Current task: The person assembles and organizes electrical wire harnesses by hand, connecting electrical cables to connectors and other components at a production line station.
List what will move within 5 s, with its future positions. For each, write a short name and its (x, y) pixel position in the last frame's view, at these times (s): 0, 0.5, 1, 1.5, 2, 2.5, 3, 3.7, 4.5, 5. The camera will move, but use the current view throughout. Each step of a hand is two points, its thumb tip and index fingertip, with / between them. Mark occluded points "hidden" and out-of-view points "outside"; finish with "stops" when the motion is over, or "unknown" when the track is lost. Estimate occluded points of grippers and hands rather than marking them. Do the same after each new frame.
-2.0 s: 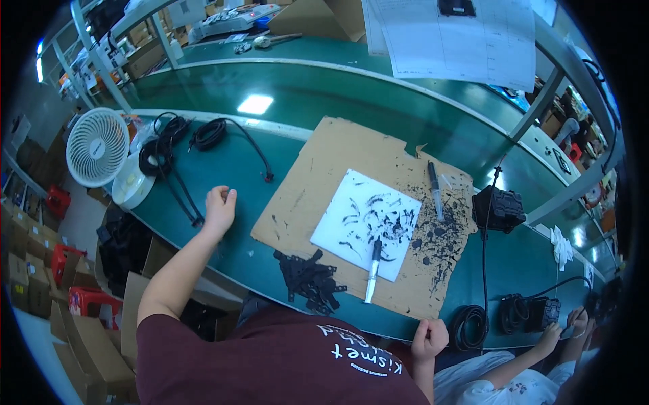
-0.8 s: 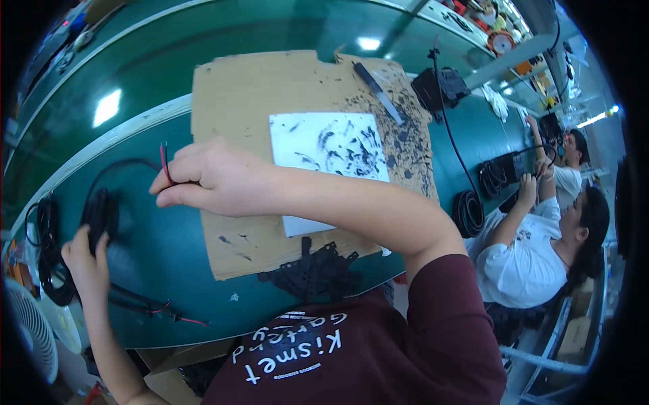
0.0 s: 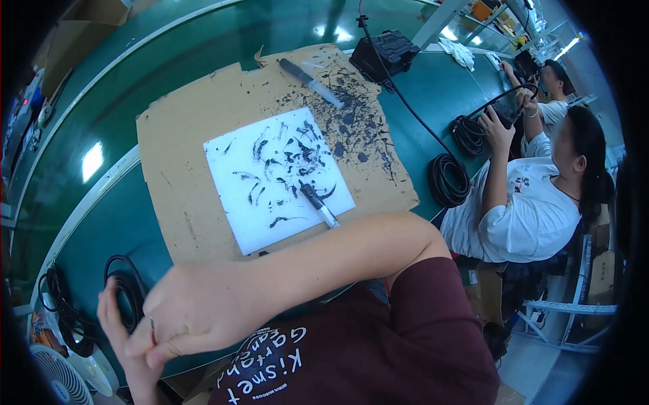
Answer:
coiled black cable: (126, 294) (132, 322) (128, 313) (129, 309) (126, 304) stops
black plastic bracket: hidden hidden hidden hidden hidden (260, 262) (265, 218) (274, 217) (269, 244) (264, 249)
left hand: (154, 327)/(117, 292) (250, 329)/(251, 308) (226, 311)/(228, 292) (215, 279)/(210, 257) (250, 276)/(240, 257) (256, 266)/(249, 251) (257, 268)/(267, 252) (278, 274)/(282, 263) (279, 269)/(289, 259) (282, 271)/(282, 258)
right hand: (165, 363)/(166, 349) (267, 329)/(249, 321) (354, 204)/(348, 200) (280, 261)/(266, 257) (288, 269)/(277, 265) (283, 274)/(278, 262) (286, 232)/(279, 223) (294, 227)/(282, 213) (299, 243)/(293, 233) (296, 256)/(291, 251)

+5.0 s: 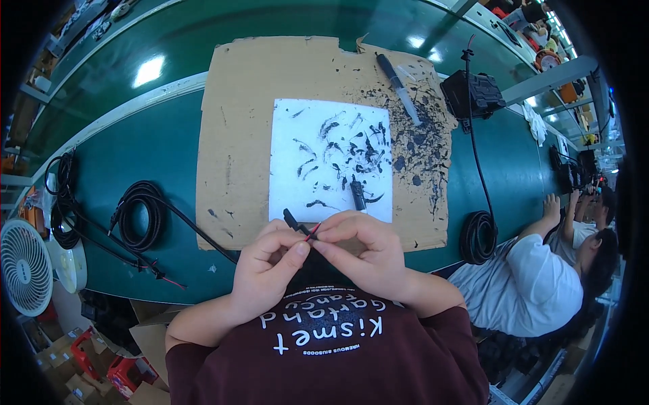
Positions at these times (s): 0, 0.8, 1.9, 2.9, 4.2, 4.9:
black plastic bracket: (299, 225) (282, 254) (274, 265) (267, 215) (288, 255) (296, 248)
syringe of black glue: (359, 197) (359, 197) (359, 197) (375, 222) (363, 292) (365, 299)
left hand: (304, 253)/(309, 241) (283, 275)/(277, 230) (283, 272)/(282, 256) (273, 224)/(279, 217) (301, 259)/(292, 241) (286, 264)/(284, 254)
right hand: (325, 245)/(324, 239) (316, 262)/(311, 258) (308, 274)/(302, 265) (393, 281)/(377, 228) (417, 353)/(380, 316) (435, 352)/(392, 319)

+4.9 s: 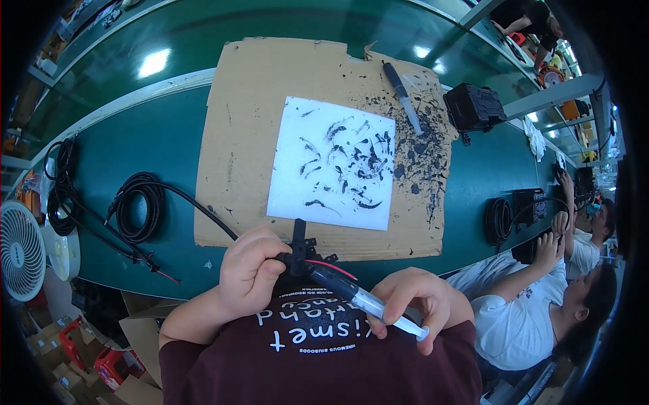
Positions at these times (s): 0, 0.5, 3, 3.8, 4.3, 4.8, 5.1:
coiled black cable: (140, 207) (138, 207) (546, 276) (477, 242) (482, 245) stops
black plastic bracket: (298, 248) (299, 270) hidden (492, 73) (487, 87) stops
syringe of black glue: (365, 300) (364, 307) (365, 215) stops
left hand: (288, 263)/(286, 253) (280, 272)/(282, 265) unknown
right hand: (429, 354)/(390, 321) (431, 357)/(386, 328) (488, 233)/(502, 222) (476, 241)/(482, 235) (482, 248)/(490, 244) (495, 240)/(499, 233) (453, 227)/(454, 222)

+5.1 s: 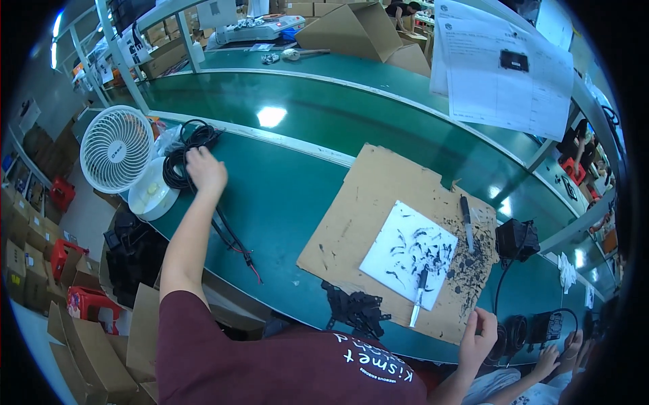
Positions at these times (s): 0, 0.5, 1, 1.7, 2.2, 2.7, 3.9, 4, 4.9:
coiled black cable: (200, 136) (196, 142) (246, 166) (297, 179) (298, 179) (284, 181) (298, 189) (297, 189) (306, 187)
left hand: (219, 162)/(201, 147) (197, 139)/(192, 140) (262, 160)/(262, 162) (348, 326)/(361, 308) (335, 269)/(342, 274) (351, 291)/(356, 286) (359, 307)/(355, 321) (358, 310)/(352, 324) (362, 299)/(359, 312)
right hand: (477, 315)/(479, 312) (447, 277)/(450, 274) (306, 272)/(299, 260) (389, 335)/(389, 324) (380, 311)/(383, 302) (374, 305)/(376, 301) (385, 300)/(381, 293) (384, 302)/(381, 293) (389, 296)/(384, 287)

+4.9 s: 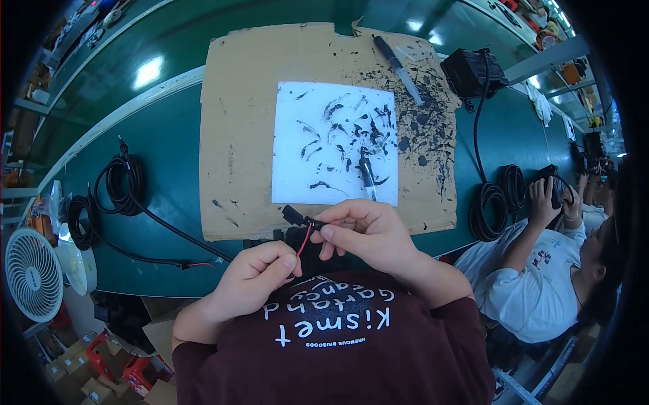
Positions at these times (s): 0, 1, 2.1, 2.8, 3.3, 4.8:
black plastic bracket: (301, 218) (298, 217) (289, 241) (294, 260) (290, 265) (273, 208)
syringe of black glue: (368, 178) (368, 178) (368, 178) (368, 178) (368, 178) (368, 199)
left hand: (292, 257)/(299, 272) (301, 259)/(305, 272) (301, 262)/(298, 227) (299, 271)/(292, 250) (292, 280)/(282, 252) (283, 224)/(293, 229)
right hand: (327, 231)/(315, 220) (325, 233)/(312, 221) (319, 246)/(316, 238) (323, 266)/(316, 255) (323, 277)/(314, 268) (383, 251)/(371, 208)

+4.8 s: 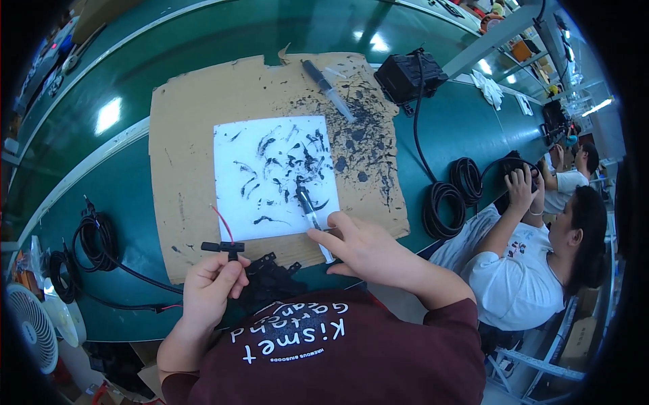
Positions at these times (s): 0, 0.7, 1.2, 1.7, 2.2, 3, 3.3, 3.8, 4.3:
black plastic bracket: (223, 247) (229, 230) (235, 235) (244, 256) (249, 261) (247, 254) (253, 254) (259, 271) (258, 282)
syringe of black glue: (313, 223) (332, 197) (353, 205) (329, 279) (326, 280) (327, 279) (328, 281) (330, 288) (326, 294)
left hand: (234, 260)/(245, 264) (242, 242)/(250, 237) (245, 250)/(251, 246) (254, 266)/(250, 259) (258, 270)/(253, 262) (256, 276)/(239, 270) (253, 278)/(239, 273) (249, 286)/(241, 279) (242, 292)/(242, 287)
right hand: (337, 270)/(315, 232) (361, 215)/(337, 191) (434, 199)/(364, 192) (424, 314)/(350, 293) (417, 313)/(344, 293) (422, 309)/(348, 291) (425, 309)/(351, 293) (428, 312)/(353, 299) (425, 314)/(352, 308)

